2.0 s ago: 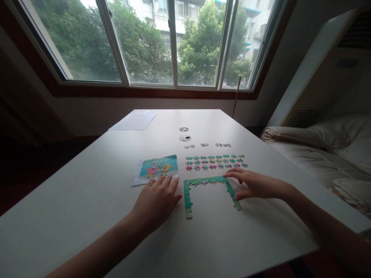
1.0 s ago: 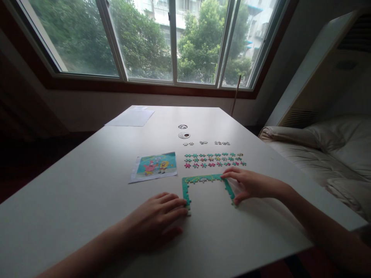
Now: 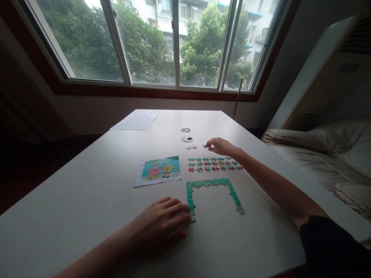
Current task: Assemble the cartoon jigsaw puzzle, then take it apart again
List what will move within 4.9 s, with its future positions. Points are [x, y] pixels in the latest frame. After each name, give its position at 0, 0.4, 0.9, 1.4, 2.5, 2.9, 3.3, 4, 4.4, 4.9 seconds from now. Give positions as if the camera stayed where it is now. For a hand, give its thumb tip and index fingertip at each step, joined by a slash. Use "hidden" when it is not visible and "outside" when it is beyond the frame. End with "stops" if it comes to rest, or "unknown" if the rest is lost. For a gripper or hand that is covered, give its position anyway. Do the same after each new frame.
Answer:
light green jigsaw edge piece: [189, 148] [189, 148] [189, 149] [191, 169] [204, 216] [203, 217] [201, 216] stops
left hand: [185, 233]/[191, 225] [185, 231]/[191, 225] [186, 233]/[193, 223] [185, 233]/[192, 223] [187, 233]/[195, 222] [188, 234]/[196, 221] [188, 233]/[196, 221] [193, 233]/[199, 220] stops
right hand: [210, 150]/[206, 149] [200, 148]/[197, 147] [189, 151]/[189, 149] [193, 170]/[191, 166] [213, 214]/[210, 215] [210, 215]/[207, 214] [209, 213]/[207, 214] [207, 213]/[205, 213] [209, 214]/[204, 215] [208, 217]/[208, 220]

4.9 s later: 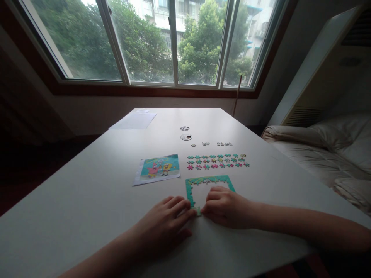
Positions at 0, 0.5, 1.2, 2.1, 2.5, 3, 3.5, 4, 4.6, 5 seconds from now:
green and yellow jigsaw edge piece: [222, 144] [222, 144] [222, 143] [209, 206] [203, 209] stops
left hand: [189, 228]/[198, 216] [188, 230]/[198, 217] [187, 231]/[199, 217] [187, 227]/[196, 218] [187, 228]/[199, 217] [187, 228]/[199, 217] [187, 231]/[198, 217] [187, 231]/[196, 219] [194, 229]/[194, 222] [202, 224]/[206, 211]
right hand: [206, 214]/[207, 217] [215, 171]/[213, 173] [224, 145]/[221, 142] [210, 210]/[208, 202] [203, 212]/[201, 205] [204, 210]/[201, 205] [204, 209]/[202, 206] [207, 210]/[205, 207] [206, 204]/[205, 202] [201, 150]/[200, 151]

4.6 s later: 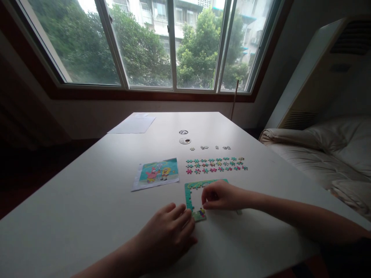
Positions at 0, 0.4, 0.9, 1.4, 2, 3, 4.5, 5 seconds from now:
green and yellow jigsaw edge piece: [192, 149] [192, 149] [191, 149] [192, 149] [198, 184] [205, 212] stops
left hand: [193, 234]/[194, 227] [201, 229]/[205, 216] [199, 227]/[204, 218] [198, 230]/[203, 221] [202, 243]/[208, 232] [202, 245]/[208, 232] [207, 253]/[213, 236] [208, 250]/[213, 233]
right hand: [205, 208]/[204, 206] [199, 153]/[199, 154] [192, 152]/[193, 150] [193, 153]/[193, 150] [200, 184]/[199, 183] [208, 213]/[207, 212] [219, 151]/[217, 149] [219, 153]/[217, 150]

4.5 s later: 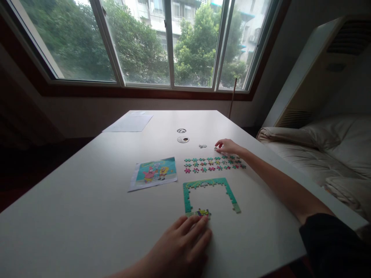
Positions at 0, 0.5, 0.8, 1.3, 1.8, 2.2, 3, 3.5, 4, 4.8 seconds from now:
green jigsaw edge piece: [216, 148] [215, 148] [215, 147] [230, 199] [232, 210] stops
left hand: [205, 254]/[211, 236] [206, 252]/[212, 234] [206, 251]/[212, 236] [206, 251]/[212, 234] [213, 260]/[217, 236] [239, 261]/[235, 219] [241, 254]/[235, 212] [243, 252]/[238, 213] [233, 266]/[231, 224] [208, 253]/[214, 231]
right hand: [217, 150]/[215, 148] [217, 152]/[215, 149] [217, 152]/[214, 148] [232, 202]/[231, 198] [239, 208]/[237, 203] [240, 209]/[239, 205] stops

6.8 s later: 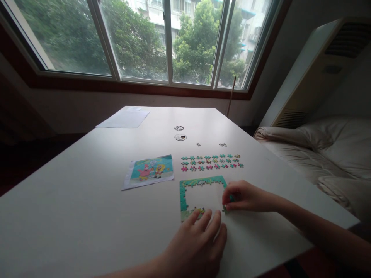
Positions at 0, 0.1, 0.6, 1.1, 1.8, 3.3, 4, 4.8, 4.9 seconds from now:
left hand: [223, 249]/[225, 226] [227, 249]/[228, 225] [236, 249]/[230, 213] [234, 246]/[229, 212] [215, 263]/[214, 227] [212, 262]/[213, 228] [212, 260]/[212, 227] [210, 259]/[211, 227] [210, 258]/[211, 226]
right hand: [227, 210]/[225, 207] [228, 209]/[225, 205] [231, 209]/[229, 205] [232, 209]/[229, 205] [231, 210]/[228, 206] [234, 204]/[229, 199] [226, 146]/[223, 142] stops

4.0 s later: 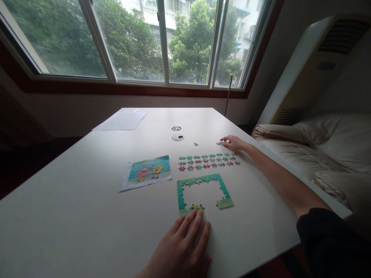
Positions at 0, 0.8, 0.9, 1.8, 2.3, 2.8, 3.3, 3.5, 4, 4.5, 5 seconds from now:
green patterned jigsaw edge piece: [223, 143] [223, 143] [223, 143] [204, 206] stops
right hand: [223, 145]/[221, 141] [222, 146]/[221, 143] [222, 145]/[222, 142] [206, 210]/[203, 205] [206, 208]/[203, 205] [206, 208]/[204, 204] [206, 205]/[205, 204] [206, 204]/[206, 204] [213, 165]/[213, 165] [222, 144]/[220, 143] [220, 145]/[221, 144]

